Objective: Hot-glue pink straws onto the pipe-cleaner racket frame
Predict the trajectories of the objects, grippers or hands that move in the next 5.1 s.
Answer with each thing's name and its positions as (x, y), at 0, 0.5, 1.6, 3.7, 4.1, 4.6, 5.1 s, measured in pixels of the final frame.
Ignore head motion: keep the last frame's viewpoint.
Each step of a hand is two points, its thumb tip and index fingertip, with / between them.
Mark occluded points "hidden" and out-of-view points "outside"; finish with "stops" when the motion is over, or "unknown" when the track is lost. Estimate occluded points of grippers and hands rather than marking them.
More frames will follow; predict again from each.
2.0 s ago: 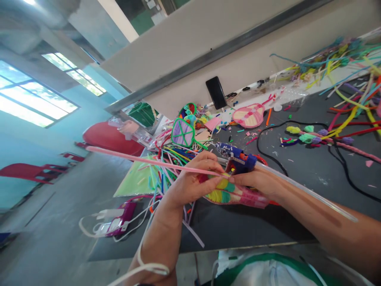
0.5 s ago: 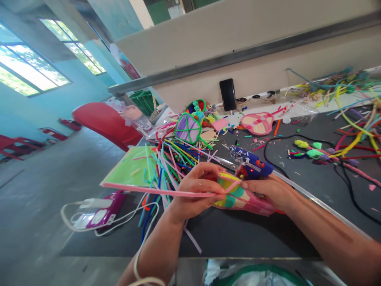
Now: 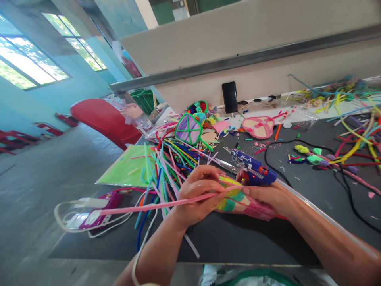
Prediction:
blue hot glue gun: (257, 168) (280, 176) (278, 183) (292, 188) (288, 189) (284, 183) (295, 191)
long pink straw: (163, 205) (159, 213) (157, 214) (158, 211) stops
right hand: (241, 189)/(240, 180) (257, 191)/(258, 181) (261, 194)/(274, 197) (280, 199)/(291, 203) (278, 200)/(288, 204) (271, 195)/(281, 200) (277, 199)/(291, 207)

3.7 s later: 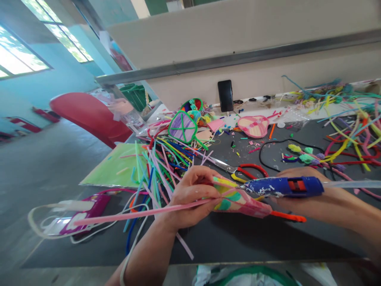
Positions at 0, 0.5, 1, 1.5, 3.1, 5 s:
blue hot glue gun: (286, 187) (282, 187) (279, 182) (289, 189) (264, 178) (251, 171)
multicolored pipe-cleaner racket: (239, 200) (239, 200) (240, 200) (239, 200) (235, 202) (229, 207)
long pink straw: (149, 213) (148, 213) (149, 212) (149, 212) (157, 183) (168, 166)
left hand: (219, 200)/(221, 198) (219, 200)/(220, 198) (219, 200)/(220, 198) (219, 199)/(220, 197) (214, 185)/(213, 184) (217, 180)/(215, 181)
right hand: (274, 197)/(285, 201) (272, 199)/(282, 202) (266, 194)/(276, 198) (271, 197)/(285, 205) (238, 186)/(243, 183) (233, 185)/(237, 183)

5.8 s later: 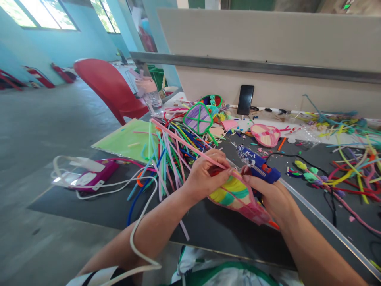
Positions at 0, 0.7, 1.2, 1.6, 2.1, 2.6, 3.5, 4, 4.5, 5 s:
blue hot glue gun: (259, 166) (262, 164) (267, 169) (270, 168) (266, 167) (258, 150) (256, 166) (257, 164) (256, 163) (265, 162)
long pink straw: (193, 148) (194, 145) (200, 139) (203, 136) (201, 137) (196, 139) (192, 151) stops
left hand: (233, 170)/(232, 171) (234, 169)/(233, 170) (232, 159)/(228, 159) (234, 159)/(227, 158) (232, 159)/(226, 158) (229, 160)/(225, 159) (232, 173)/(230, 175) stops
right hand: (244, 175)/(244, 173) (247, 172)/(247, 172) (259, 162)/(258, 163) (264, 162)/(264, 161) (253, 166)/(256, 163) (244, 156)/(246, 153) (239, 177)/(243, 171) (244, 173)/(242, 172) (246, 180)/(244, 173) (252, 178)/(248, 171)

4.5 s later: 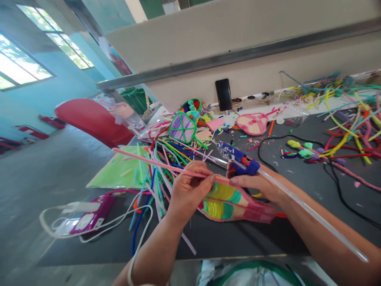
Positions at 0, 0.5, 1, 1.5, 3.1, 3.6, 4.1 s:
blue hot glue gun: (239, 160) (246, 156) (244, 161) (245, 162) (250, 164) (279, 164) hidden
multicolored pipe-cleaner racket: (233, 203) (233, 203) (243, 205) (245, 207) (238, 206) (239, 204) (236, 209)
long pink straw: (166, 166) (166, 166) (172, 164) (176, 173) (176, 225) (179, 231) (178, 240)
left hand: (214, 176)/(212, 177) (214, 177)/(213, 178) (227, 178)/(226, 180) (223, 181)/(226, 178) (221, 196)/(221, 198) (221, 196)/(221, 200) (219, 200)/(220, 204)
right hand: (231, 180)/(230, 173) (236, 177)/(233, 170) (228, 183)/(235, 172) (230, 183)/(235, 173) (234, 185)/(238, 178) (256, 180)/(254, 169) unknown

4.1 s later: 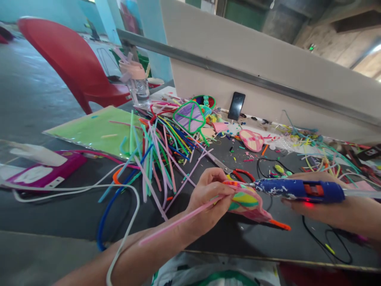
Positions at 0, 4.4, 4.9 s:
blue hot glue gun: hidden (302, 188) (297, 182)
long pink straw: (183, 219) (185, 219) (190, 200)

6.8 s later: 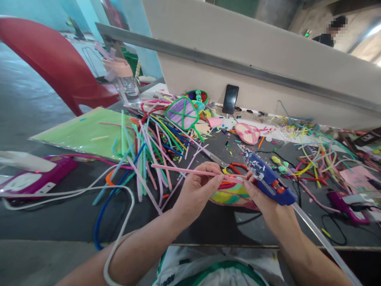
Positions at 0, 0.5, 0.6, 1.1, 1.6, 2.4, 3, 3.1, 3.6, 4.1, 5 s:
blue hot glue gun: (268, 180) (267, 178) (267, 178) (267, 174) (267, 175) (267, 173) (278, 169) (278, 169) (262, 170) (262, 165) (303, 177)
multicolored pipe-cleaner racket: (233, 193) (233, 193) (233, 193) (232, 193) (232, 192) (231, 192) (235, 189) (235, 189) (230, 190) (229, 191) (239, 186)
long pink straw: (189, 172) (189, 171) (190, 171) (188, 173) (190, 168) (190, 173) (188, 169) (189, 169) (190, 171) (190, 172) (186, 162)
left hand: (223, 175)/(220, 176) (223, 175)/(219, 176) (223, 175)/(219, 176) (222, 176)/(219, 175) (222, 177)/(220, 175) (223, 177)/(218, 179) (224, 173)/(216, 175) (224, 173)/(216, 176) (223, 175)/(217, 175) (223, 176)/(217, 176) (219, 164)/(212, 165)
right hand: (246, 180)/(249, 182) (245, 179)/(249, 182) (245, 179)/(249, 184) (245, 177)/(245, 180) (245, 175)/(247, 181) (245, 174)/(247, 177) (257, 169)/(255, 170) (258, 169)/(257, 169) (241, 175)/(243, 175) (240, 174)/(245, 173) (282, 174)/(285, 172)

